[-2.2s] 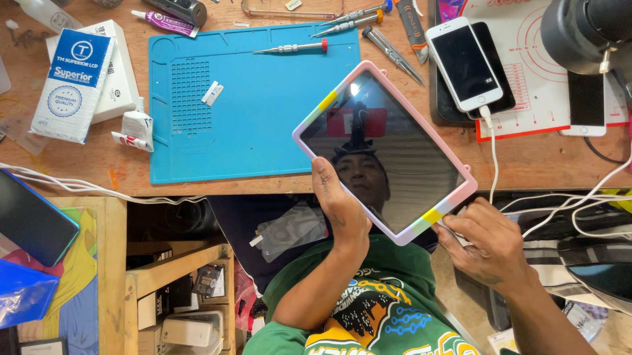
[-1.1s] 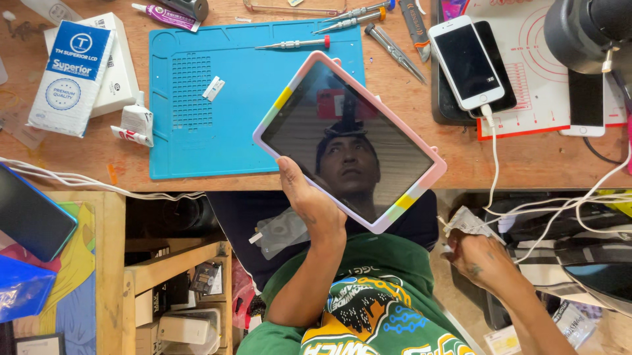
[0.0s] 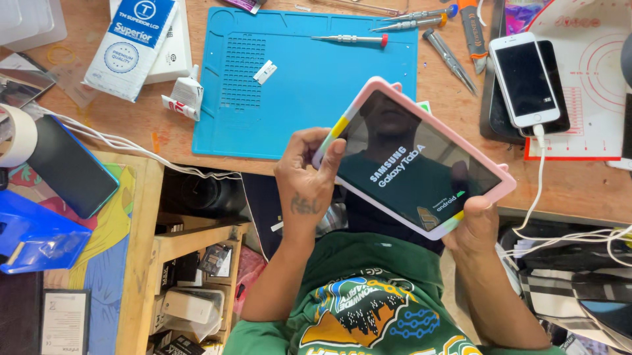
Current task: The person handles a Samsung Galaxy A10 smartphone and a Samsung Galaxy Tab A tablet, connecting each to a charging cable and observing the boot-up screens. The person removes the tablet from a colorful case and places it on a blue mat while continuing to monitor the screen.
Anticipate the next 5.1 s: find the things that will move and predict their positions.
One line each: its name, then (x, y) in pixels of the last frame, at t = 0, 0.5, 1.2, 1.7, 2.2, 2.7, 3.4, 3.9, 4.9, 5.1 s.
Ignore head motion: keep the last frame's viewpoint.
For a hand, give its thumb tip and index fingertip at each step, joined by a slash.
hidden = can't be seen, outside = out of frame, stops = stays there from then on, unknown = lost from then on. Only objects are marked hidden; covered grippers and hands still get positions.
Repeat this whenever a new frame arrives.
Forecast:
black Samsung Galaxy Tab A tablet: (415, 159) (412, 170) (407, 186) (394, 208) (389, 221) (389, 229) (388, 210) (379, 217) (370, 217) (366, 217)
pastel rainbow silicone tablet case: (415, 159) (414, 169) (411, 184) (401, 206) (394, 218) (394, 227) (396, 208) (393, 211) (457, 220) (462, 219)
left hand: (340, 142)/(330, 138) (326, 156)/(329, 150) (331, 184)/(337, 167) (322, 175)/(329, 145) (315, 185)/(329, 184) (312, 196)/(330, 201) (327, 215)/(320, 199) (288, 205)/(312, 223) (275, 195)/(295, 228) (266, 193)/(294, 222)
right hand: (481, 204)/(465, 166) (490, 194)/(464, 162) (476, 197)/(442, 173) (459, 216)/(433, 184) (447, 221)/(438, 182) (448, 235)/(437, 194) (460, 209)/(441, 170) (458, 206)/(431, 172) (473, 203)/(441, 191) (486, 191)/(456, 180)

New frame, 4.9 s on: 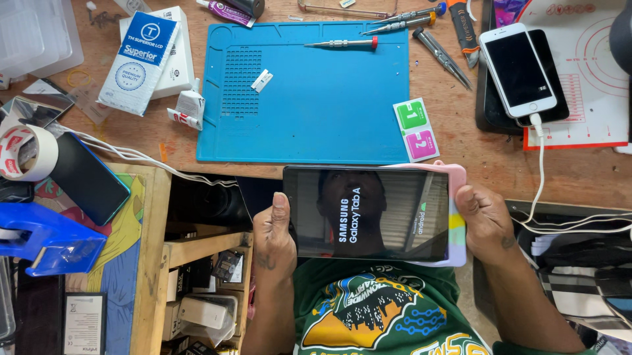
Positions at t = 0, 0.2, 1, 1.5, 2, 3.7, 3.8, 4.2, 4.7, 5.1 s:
black Samsung Galaxy Tab A tablet: (366, 213) (362, 213) (320, 120) (328, 115) (312, 122) (313, 130) (313, 130) (313, 130) (319, 124) (322, 114)
pastel rainbow silicone tablet case: (455, 214) (460, 212) (492, 239) (458, 214) (408, 142) hidden hidden outside (5, 336) (5, 336)
left hand: (275, 196)/(296, 228) (266, 194)/(294, 222) (241, 111)/(259, 149) (256, 87)/(265, 134) (275, 116)/(258, 109) unknown
right hand: (469, 196)/(439, 187) (481, 182)/(453, 174) (604, 206)/(560, 204) (557, 198)/(525, 179) (484, 174)/(472, 140) (347, 224)/(334, 208) (350, 224)/(337, 207) (372, 199)/(361, 178) (348, 102)/(350, 76) (349, 92)/(354, 71)

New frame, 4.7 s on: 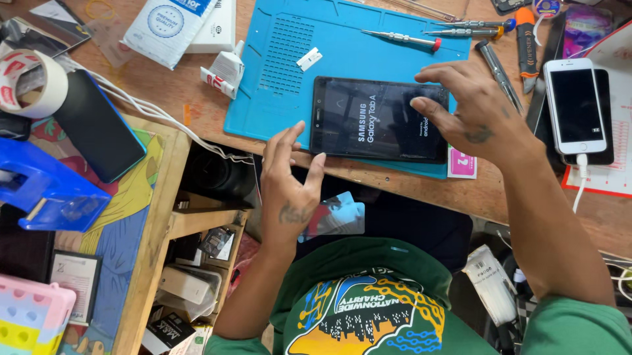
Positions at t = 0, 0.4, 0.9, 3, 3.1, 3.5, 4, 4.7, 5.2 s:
black Samsung Galaxy Tab A tablet: (380, 119) (383, 110) (389, 110) (386, 102) stops
left hand: (318, 158)/(298, 125) (338, 147)/(313, 102) (350, 135)/(326, 75) (313, 86)/(316, 81) stops
right hand: (417, 103)/(424, 75) (414, 92)/(423, 69) (412, 86)/(421, 65) unknown

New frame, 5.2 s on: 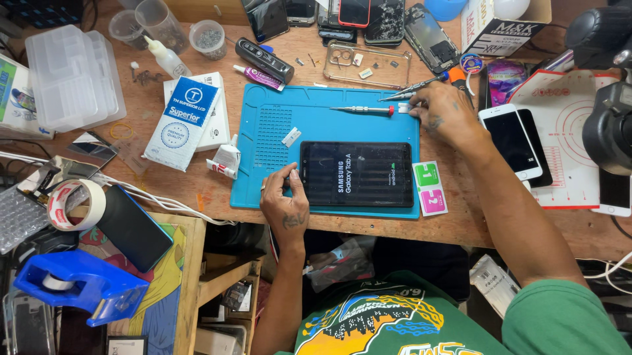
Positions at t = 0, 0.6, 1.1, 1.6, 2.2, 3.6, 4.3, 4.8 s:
black Samsung Galaxy Tab A tablet: (357, 175) (357, 175) (357, 175) (357, 175) (354, 172) (367, 175) (367, 167) (351, 170)
left hand: (293, 172)/(296, 166) (292, 172)/(294, 166) (291, 173)/(293, 167) (291, 173)/(294, 167) (318, 166)/(288, 152) (306, 169)/(305, 166) (312, 169)/(317, 164) (300, 178)/(307, 166)
right hand: (412, 113)/(413, 103) (456, 39)/(459, 31) unknown

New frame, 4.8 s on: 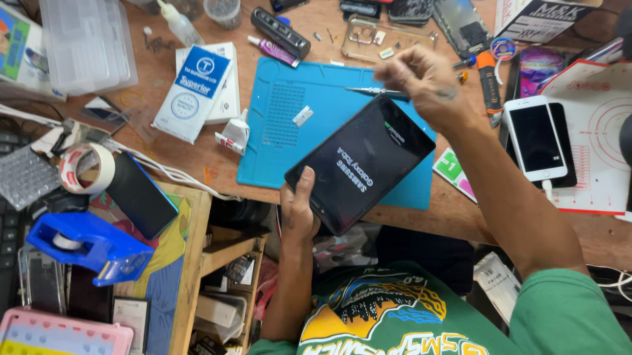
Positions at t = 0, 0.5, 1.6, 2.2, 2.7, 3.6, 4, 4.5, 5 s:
black Samsung Galaxy Tab A tablet: (360, 163) (335, 127) (334, 129) (333, 130) (334, 132) (329, 127) (334, 122) (338, 126) (342, 128)
metal SIM ejector pin: hidden (390, 165) (363, 166) (370, 168) (369, 169) hidden hidden hidden hidden
left hand: (308, 168)/(317, 157) (282, 155)/(292, 138) (284, 155)/(294, 139) (296, 160)/(294, 142) (299, 160)/(298, 142) (297, 167)/(296, 153) (304, 170)/(302, 155) (308, 172)/(304, 157) (312, 170)/(319, 169)
right hand: (398, 64)/(395, 64) (400, 169)/(405, 157) (371, 175)/(375, 167) (374, 171)/(377, 167) (373, 172)/(376, 168) (385, 170)/(387, 165) (381, 179)/(382, 165) (380, 181)/(382, 171) (376, 181)/(381, 169)

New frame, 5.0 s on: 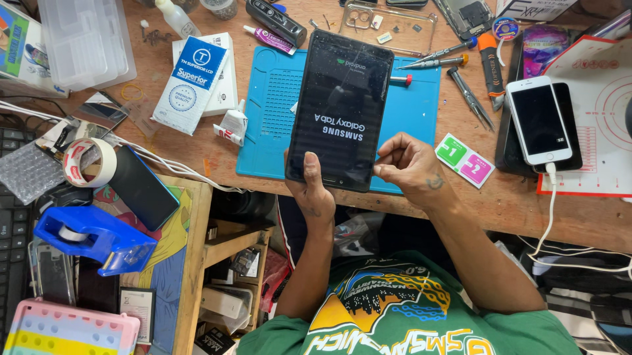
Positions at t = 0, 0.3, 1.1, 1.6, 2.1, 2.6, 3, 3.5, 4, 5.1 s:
black Samsung Galaxy Tab A tablet: (340, 110) (323, 109) (315, 110) (328, 110) (331, 111) (341, 114) (339, 115) (329, 117) (333, 115) (336, 115)
metal SIM ejector pin: hidden (384, 152) (374, 157) (366, 161) (366, 164) (377, 166) (376, 164) (390, 148) hidden hidden
left hand: (308, 155)/(317, 154) (291, 151)/(288, 133) (277, 151)/(278, 132) (286, 151)/(286, 134) (291, 153)/(291, 137) (304, 159)/(296, 141) (306, 158)/(298, 141) (295, 151)/(294, 134) (298, 153)/(298, 135) (308, 158)/(306, 143)
right hand: (375, 166)/(381, 154) (396, 151)/(395, 138) (384, 158)/(385, 147) (371, 166)/(374, 162) (374, 168)/(375, 163) (382, 167)/(386, 165) (380, 166)/(383, 163) (388, 153)/(393, 147) (374, 166)/(375, 146) (382, 161)/(375, 151)

